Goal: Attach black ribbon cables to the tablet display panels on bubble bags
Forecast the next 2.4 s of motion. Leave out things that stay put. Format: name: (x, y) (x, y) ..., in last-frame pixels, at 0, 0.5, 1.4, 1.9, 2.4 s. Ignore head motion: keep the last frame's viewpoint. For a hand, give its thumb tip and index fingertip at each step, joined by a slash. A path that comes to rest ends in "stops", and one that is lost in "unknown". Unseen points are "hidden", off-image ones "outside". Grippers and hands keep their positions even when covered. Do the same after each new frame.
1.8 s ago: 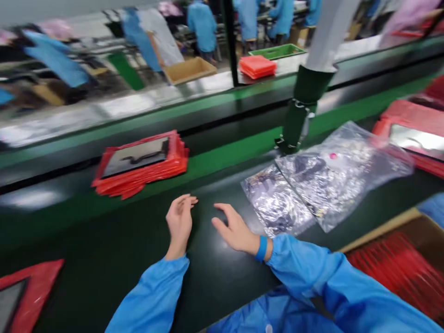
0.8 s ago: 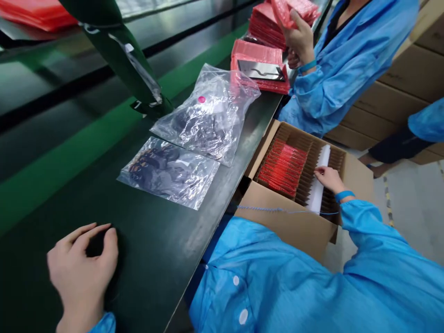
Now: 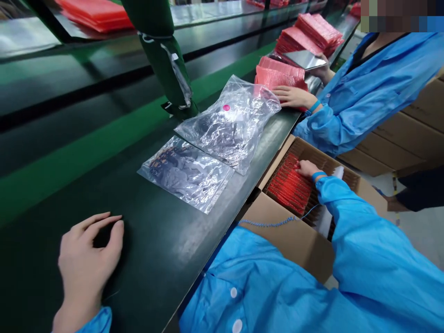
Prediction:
stack of red bubble bags with panels: (296, 167) (294, 164) (298, 158) (320, 155) hidden
left hand: (120, 219)/(120, 221) (119, 220)/(122, 221) (120, 220)/(123, 222) (126, 214)/(128, 213) (214, 199)/(243, 193)
right hand: (293, 170)/(295, 168) (296, 169)/(300, 169) (296, 161)/(305, 161) (320, 138)/(324, 146) unknown

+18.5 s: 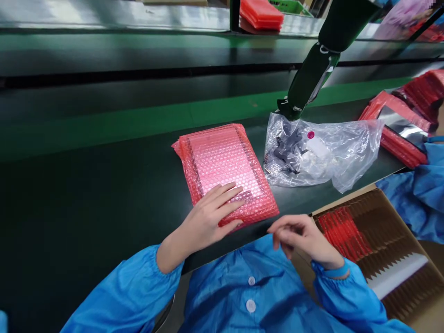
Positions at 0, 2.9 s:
left hand: (238, 223)/(247, 204) (211, 140)/(205, 127)

